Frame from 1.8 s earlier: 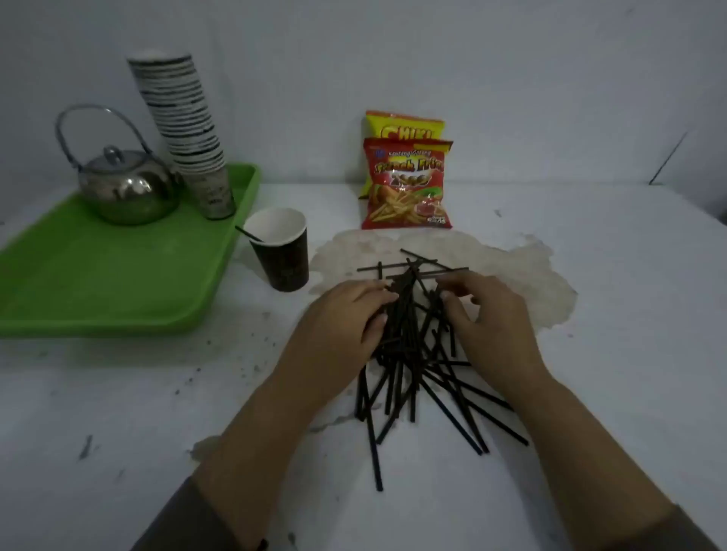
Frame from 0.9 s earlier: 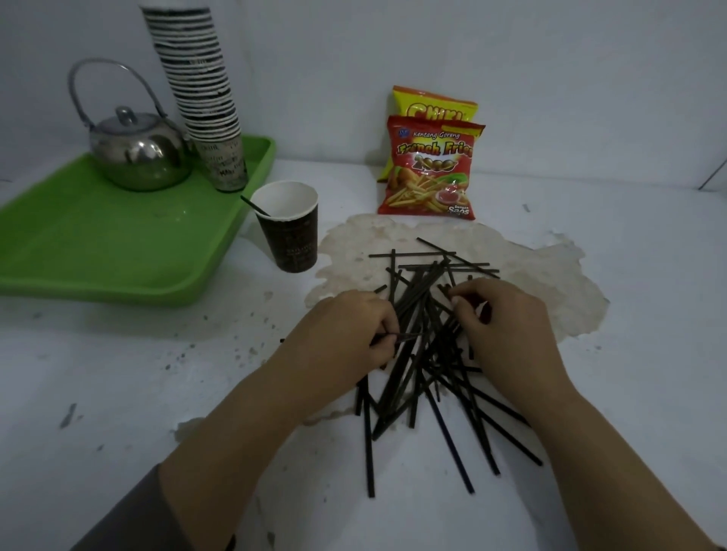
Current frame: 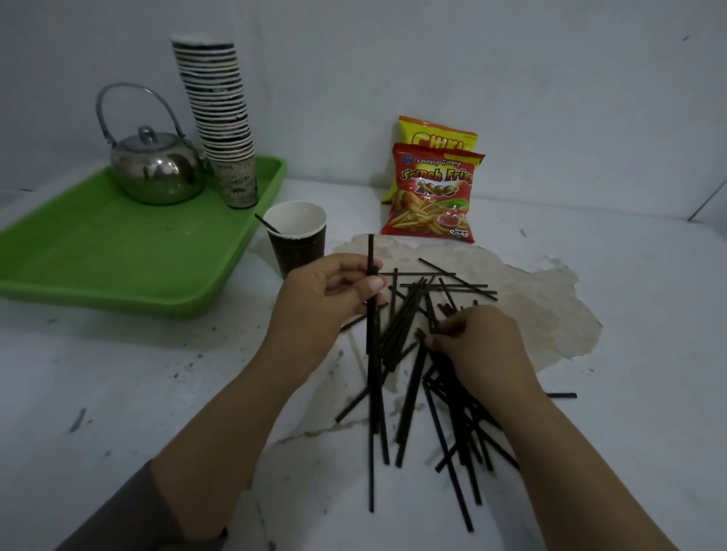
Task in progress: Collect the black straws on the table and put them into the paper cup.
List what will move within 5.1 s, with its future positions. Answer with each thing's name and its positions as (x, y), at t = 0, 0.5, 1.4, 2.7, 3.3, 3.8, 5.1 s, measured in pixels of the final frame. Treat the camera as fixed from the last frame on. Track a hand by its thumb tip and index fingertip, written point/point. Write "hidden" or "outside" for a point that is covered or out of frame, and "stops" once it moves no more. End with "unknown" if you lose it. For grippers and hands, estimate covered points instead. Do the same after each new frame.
bunch of black straws: (371, 295) (360, 272) (289, 216) hidden hidden hidden hidden
bunch of black straws: (438, 358) (483, 285) (307, 183) hidden hidden hidden hidden
bunch of black straws: hidden hidden hidden (463, 414) (489, 322) (522, 299) (438, 237)
bunch of black straws: hidden hidden hidden hidden hidden (463, 410) (316, 190)
left hand: (380, 281)/(384, 262) (364, 254)/(334, 187) (291, 186)/(291, 161) (406, 321)/(413, 313) (400, 311)/(420, 300) (448, 387)/(476, 369) (322, 179)/(285, 81)
right hand: (426, 330)/(433, 329) (477, 272)/(468, 280) (306, 189)/(306, 118) (430, 369)/(440, 368) (489, 323)/(465, 340) (509, 296)/(505, 294) (430, 238)/(466, 168)

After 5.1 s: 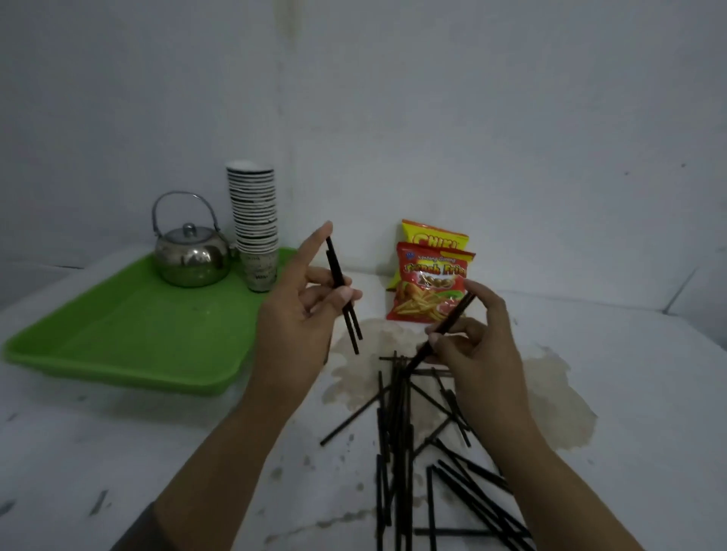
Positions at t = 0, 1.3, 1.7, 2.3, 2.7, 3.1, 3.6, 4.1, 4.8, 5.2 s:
bunch of black straws: hidden (494, 516) (494, 516) (460, 479) (514, 469) (512, 443) (527, 413) (537, 398) (533, 404) (524, 399)
bunch of black straws: hidden hidden hidden hidden hidden hidden outside (514, 524) (519, 539) (490, 418)
left hand: (347, 285)/(328, 221) (386, 362)/(408, 342) (404, 447)/(434, 451) (423, 460)/(445, 459) (439, 532)/(466, 535) outside outside (501, 522)/(516, 513) (487, 509)/(512, 516) (484, 419)/(510, 397)
right hand: (433, 332)/(460, 279) (455, 355)/(444, 352) (466, 466)/(475, 471) (465, 483)/(460, 470) (489, 436)/(491, 450) (498, 429)/(488, 410) (522, 403)/(515, 399) (534, 393)/(527, 384) (531, 394)/(525, 388) (524, 390)/(519, 382)

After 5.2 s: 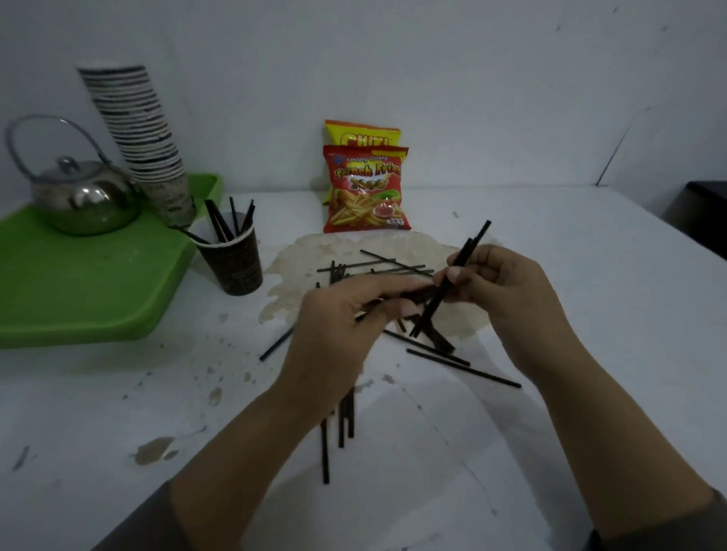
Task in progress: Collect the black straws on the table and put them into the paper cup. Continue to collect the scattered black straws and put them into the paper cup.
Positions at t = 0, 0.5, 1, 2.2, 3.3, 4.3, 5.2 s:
bunch of black straws: (450, 278) (300, 186) (207, 159) hidden hidden hidden hidden
bunch of black straws: (409, 298) (184, 164) (148, 148) hidden hidden hidden hidden
bunch of black straws: hidden hidden hidden (389, 313) (414, 311) (475, 271) (465, 276)
bunch of black straws: hidden hidden hidden hidden hidden (406, 340) (436, 397)
left hand: (405, 300)/(425, 273) (200, 163)/(160, 118) (164, 143)/(78, 74) (275, 172)/(288, 150) (374, 307)/(404, 297) (409, 338)/(411, 327) (425, 388)/(440, 383)
right hand: (450, 270)/(445, 264) (304, 172)/(332, 86) (220, 154)/(230, 89) (334, 164)/(324, 152) (420, 316)/(428, 322) (485, 282)/(472, 281) (468, 269)/(461, 266)

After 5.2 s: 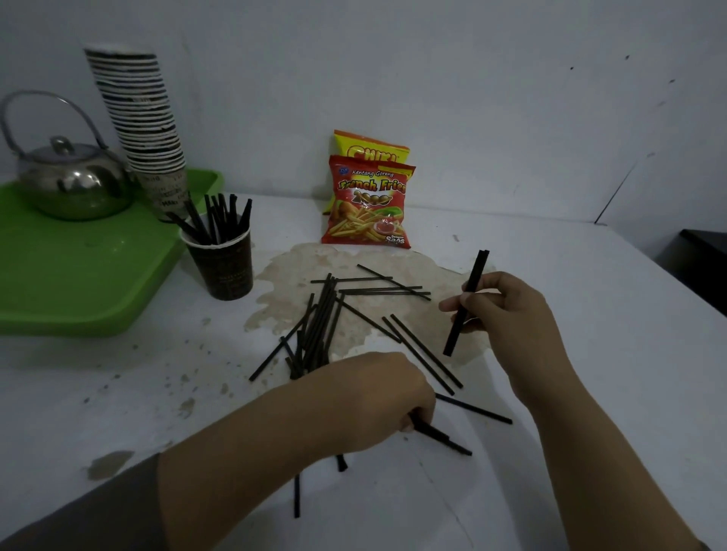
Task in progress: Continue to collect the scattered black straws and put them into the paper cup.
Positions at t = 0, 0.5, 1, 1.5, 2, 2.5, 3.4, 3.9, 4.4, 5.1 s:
bunch of black straws: (466, 302) (457, 296) (307, 194) (182, 163) (188, 198) hidden hidden hidden hidden hidden
bunch of black straws: (423, 426) (390, 273) (148, 89) (163, 157) (198, 196) (158, 171) hidden hidden hidden hidden
bunch of black straws: hidden hidden hidden hidden hidden hidden hidden (316, 415) (339, 410) (381, 351)
left hand: (411, 415)/(428, 410) (400, 280)/(413, 256) (165, 91)/outside (184, 170)/(141, 93) (203, 194)/(209, 173) (156, 146)/(158, 121) (188, 150)/(197, 123) (342, 295)/(362, 291) (297, 336)/(322, 324) (299, 431)/(315, 426)
right hand: (467, 294)/(460, 289) (459, 291)/(458, 282) (333, 203)/(350, 147) (212, 191)/(217, 138) (226, 196)/(216, 192) (230, 195)/(219, 188) (258, 150)/(245, 138) (322, 355)/(325, 365) (316, 360)/(308, 341) (370, 329)/(361, 336)

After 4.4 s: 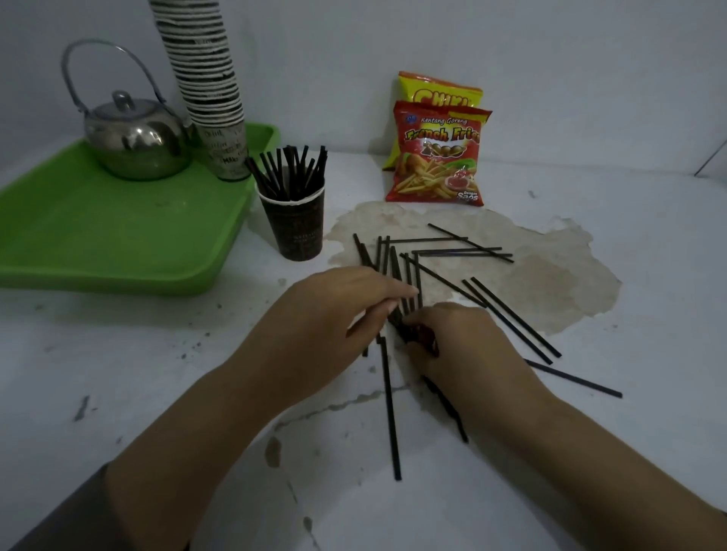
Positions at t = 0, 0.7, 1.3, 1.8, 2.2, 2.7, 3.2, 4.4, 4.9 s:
bunch of black straws: (427, 375) (476, 316) (566, 247) (567, 251) (570, 249) (595, 239) (595, 238) (462, 137) (311, 75)
bunch of black straws: hidden (390, 405) (501, 332) (546, 368) (542, 362) (518, 327) (514, 338) (318, 28) (229, 60)
left hand: (393, 298)/(417, 285) (388, 394)/(406, 390) (490, 325)/(511, 324) (558, 361)/(558, 356) (467, 376)/(522, 359) (492, 316)/(523, 317) (517, 339)/(521, 338) outside (230, 31)/(224, 11)
right hand: (401, 324)/(388, 304) (459, 292)/(452, 300) (564, 231)/(552, 227) (565, 233)/(550, 233) (567, 231)/(553, 230) (594, 220)/(578, 220) (592, 222)/(581, 221) (472, 122)/(546, 52) (323, 75)/outside

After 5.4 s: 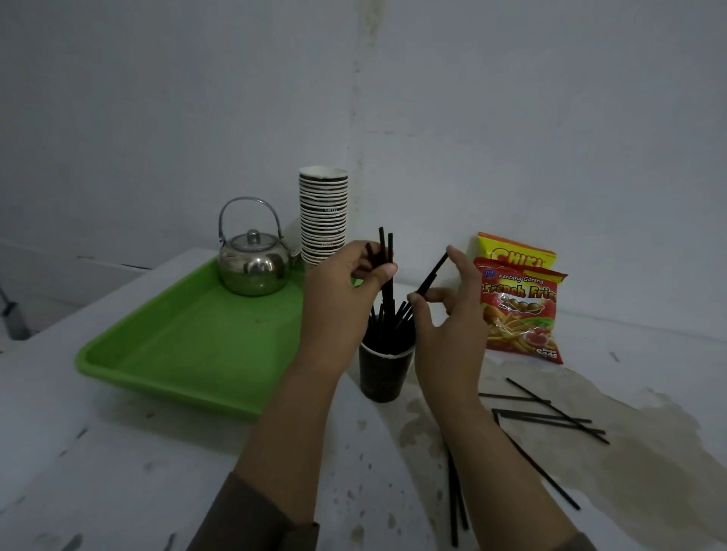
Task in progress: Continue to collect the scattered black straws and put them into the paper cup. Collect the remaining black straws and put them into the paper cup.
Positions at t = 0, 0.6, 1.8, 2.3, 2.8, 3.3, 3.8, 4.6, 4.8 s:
bunch of black straws: (421, 291) (402, 322) hidden hidden hidden hidden hidden hidden hidden
bunch of black straws: (386, 278) (388, 320) hidden hidden hidden hidden hidden hidden hidden
bunch of black straws: hidden hidden outside (569, 517) (587, 506) (610, 459) (578, 436) (438, 301) (420, 310)
bunch of black straws: hidden hidden hidden (458, 466) (455, 466) (483, 467) (462, 408) (345, 323) (362, 333)
left hand: (394, 264)/(391, 254) (399, 309)/(412, 282) (480, 463)/(503, 462) (464, 455)/(496, 452) (459, 469)/(481, 466) (494, 476)/(509, 484) (448, 378)/(445, 335) (340, 314)/(316, 277) (369, 336)/(363, 301)
right hand: (413, 293)/(450, 244) (414, 303)/(405, 294) (483, 534)/(527, 534) (559, 520)/(583, 541) (580, 498)/(557, 487) (606, 454)/(595, 443) (570, 429)/(582, 398) (420, 306)/(483, 247) (407, 321)/(449, 263)

